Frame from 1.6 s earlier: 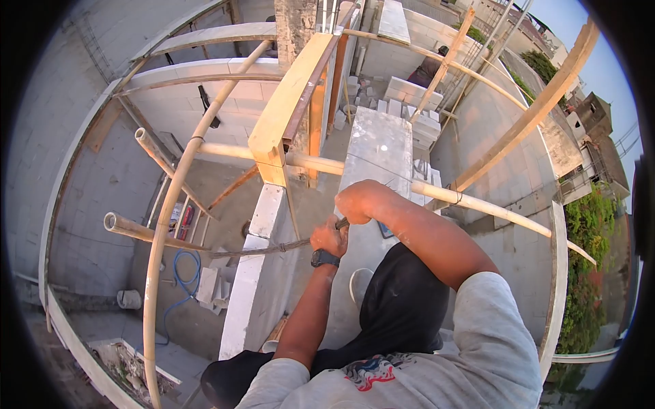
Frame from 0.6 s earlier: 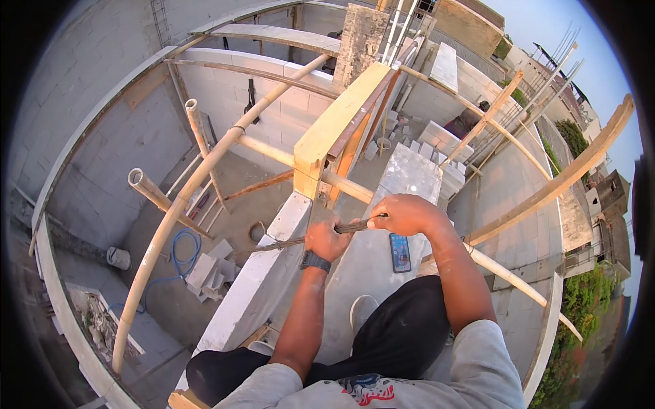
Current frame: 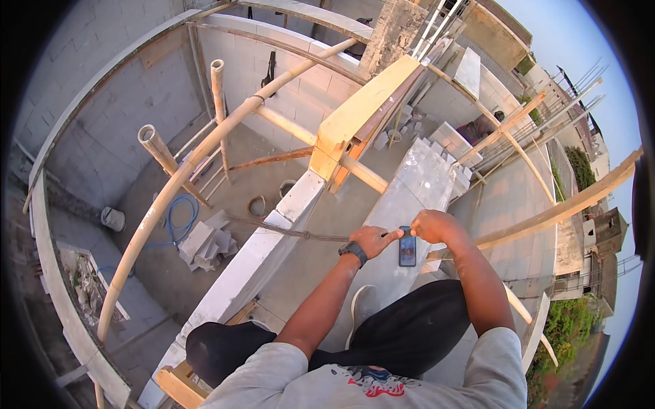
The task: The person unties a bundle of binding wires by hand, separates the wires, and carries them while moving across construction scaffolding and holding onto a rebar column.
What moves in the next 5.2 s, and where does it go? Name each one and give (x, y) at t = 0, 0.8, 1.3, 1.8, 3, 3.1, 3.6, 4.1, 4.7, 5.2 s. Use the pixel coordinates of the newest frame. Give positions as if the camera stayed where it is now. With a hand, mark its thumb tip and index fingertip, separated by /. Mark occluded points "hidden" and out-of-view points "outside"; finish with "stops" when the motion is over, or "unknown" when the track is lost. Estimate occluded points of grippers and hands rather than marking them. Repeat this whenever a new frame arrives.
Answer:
bundle of dark binding wires: (306, 235) (292, 233) (302, 245) (294, 236) (278, 198) (272, 212) (260, 207) (292, 220) (333, 225) (350, 221)
left hand: (403, 234)/(383, 245) (398, 240)/(374, 245) (403, 258)/(381, 262) (399, 242)/(379, 244) (207, 215)/(234, 190) (207, 213)/(233, 199) (192, 210)/(214, 204) (225, 194)/(253, 209) (277, 182)/(294, 208) (286, 174)/(307, 204)
right hand: (416, 234)/(415, 234) (418, 236)/(423, 245) (420, 259)/(428, 259) (387, 261)/(394, 232) (395, 233)/(406, 226) (394, 234)/(404, 229) (362, 231)/(364, 211) (346, 248)/(346, 200) (344, 253)/(347, 226) (342, 240)/(363, 228)

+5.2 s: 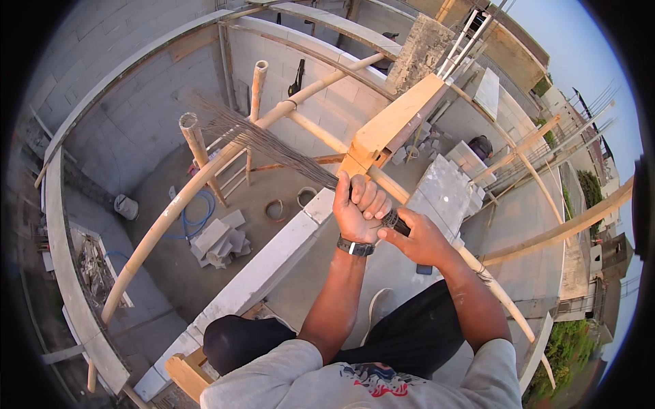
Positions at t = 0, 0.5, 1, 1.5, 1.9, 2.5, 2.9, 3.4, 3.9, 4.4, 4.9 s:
bundle of dark binding wires: (390, 219) (389, 206) (387, 200) (372, 206) (366, 206) (369, 208) (370, 209) (368, 208) (367, 207) (372, 204) (380, 206)
left hand: (338, 171)/(354, 200) (345, 174)/(360, 185) (382, 197)/(376, 184) (372, 216)/(364, 199) (366, 216)/(358, 201) (368, 216)/(360, 201) (368, 214)/(362, 201) (364, 214)/(361, 204) (364, 215)/(360, 202) (369, 210)/(363, 199) (379, 218)/(376, 208)
right hand: (381, 236)/(398, 227) (389, 221)/(390, 200) (395, 208)/(395, 197) (380, 210)/(379, 211) (374, 210)/(375, 211) (377, 216)/(378, 209) (376, 225)/(377, 209) (372, 222)/(374, 208) (371, 219)/(366, 197) (375, 217)/(372, 198) (385, 216)/(382, 202)

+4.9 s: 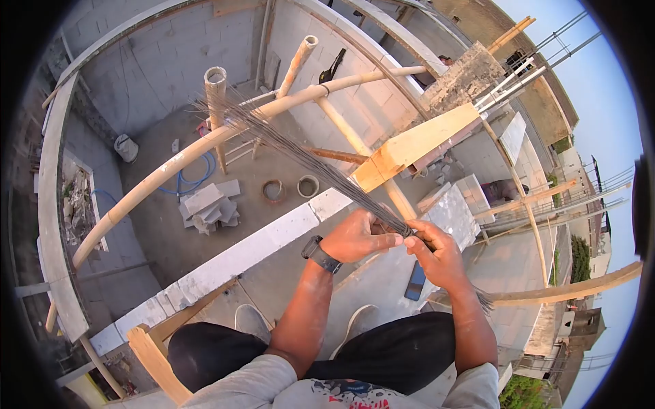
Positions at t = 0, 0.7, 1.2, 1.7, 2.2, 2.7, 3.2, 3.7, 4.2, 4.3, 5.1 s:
bundle of dark binding wires: (404, 229) (396, 228) (396, 228) (397, 229) (401, 228) (407, 230) (455, 207) (475, 192) (473, 205) (463, 199) (388, 193)
left hand: (402, 242)/(399, 229) (392, 240)/(386, 229) (393, 236)/(388, 227) (393, 233)/(390, 226) (396, 238)/(391, 225) (404, 237)/(393, 226) (448, 210)/(440, 193) (455, 164)/(455, 188) (419, 238)/(403, 232) (413, 241)/(396, 231) (373, 285)/(379, 248)
right hand: (408, 241)/(407, 226) (399, 238)/(396, 221) (396, 240)/(395, 222) (399, 238)/(397, 223) (404, 241)/(401, 225) (412, 245)/(411, 226) (464, 225)/(460, 213) (496, 211)/(486, 205) (481, 209)/(466, 197) (469, 206)/(455, 195) (384, 201)/(388, 189)

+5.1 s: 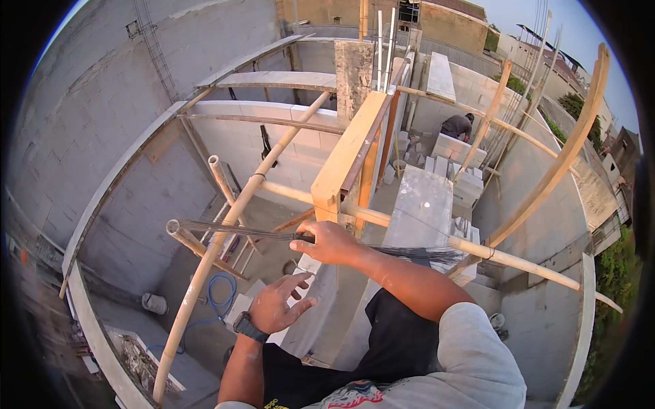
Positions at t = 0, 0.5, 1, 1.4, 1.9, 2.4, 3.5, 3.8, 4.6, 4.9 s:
bundle of dark binding wires: (298, 237) (308, 215) (308, 214) (304, 215) (321, 215) (316, 216) (319, 215) (319, 214) stops
left hand: (317, 305)/(309, 278) (292, 321)/(279, 295) (304, 314)/(294, 288) (319, 304)/(310, 283) (341, 302)/(333, 282) (337, 305)/(329, 284) (340, 308)/(332, 286) stops
right hand: (292, 246)/(301, 233) (301, 226)/(315, 212) (304, 223)/(315, 212) (302, 223)/(311, 213) (318, 224)/(324, 214) (312, 224)/(319, 215) (315, 223)/(321, 214) (318, 226)/(323, 214) (324, 223)/(328, 210) (324, 222)/(329, 210)

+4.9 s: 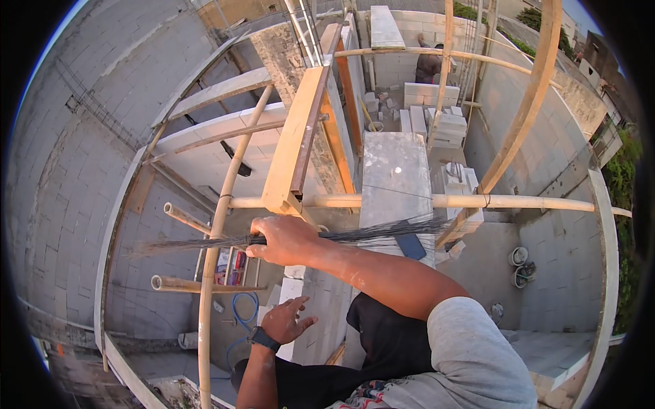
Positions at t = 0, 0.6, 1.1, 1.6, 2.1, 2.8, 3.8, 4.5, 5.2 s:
bundle of dark binding wires: (252, 240) (255, 238) (258, 237) (261, 235) stops
left hand: (316, 321)/(306, 299) (318, 323)/(307, 300) (320, 322)/(309, 299) (322, 321)/(312, 298) (324, 320)/(315, 297) (329, 320)/(319, 297) (324, 321)/(314, 297) (328, 320)/(320, 299) (329, 320)/(321, 298)
right hand: (252, 253)/(259, 234) (251, 254)/(260, 235) (253, 251)/(262, 235) (256, 249)/(265, 233) (257, 249)/(267, 232) (258, 247)/(268, 229) (266, 241)/(271, 228) stops

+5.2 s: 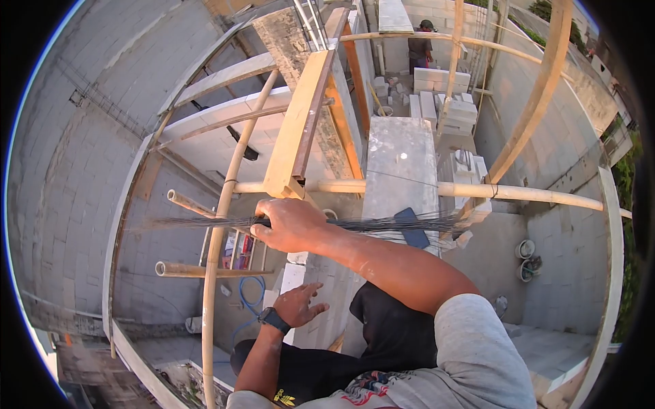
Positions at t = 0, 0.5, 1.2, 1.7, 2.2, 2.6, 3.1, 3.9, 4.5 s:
left hand: (326, 308)/(319, 286) (328, 308)/(321, 286) (328, 308)/(321, 285) (329, 308)/(322, 284) (329, 308)/(322, 284) (330, 307)/(322, 284) (329, 305)/(322, 281) (332, 305)/(324, 276) (336, 302)/(330, 278)

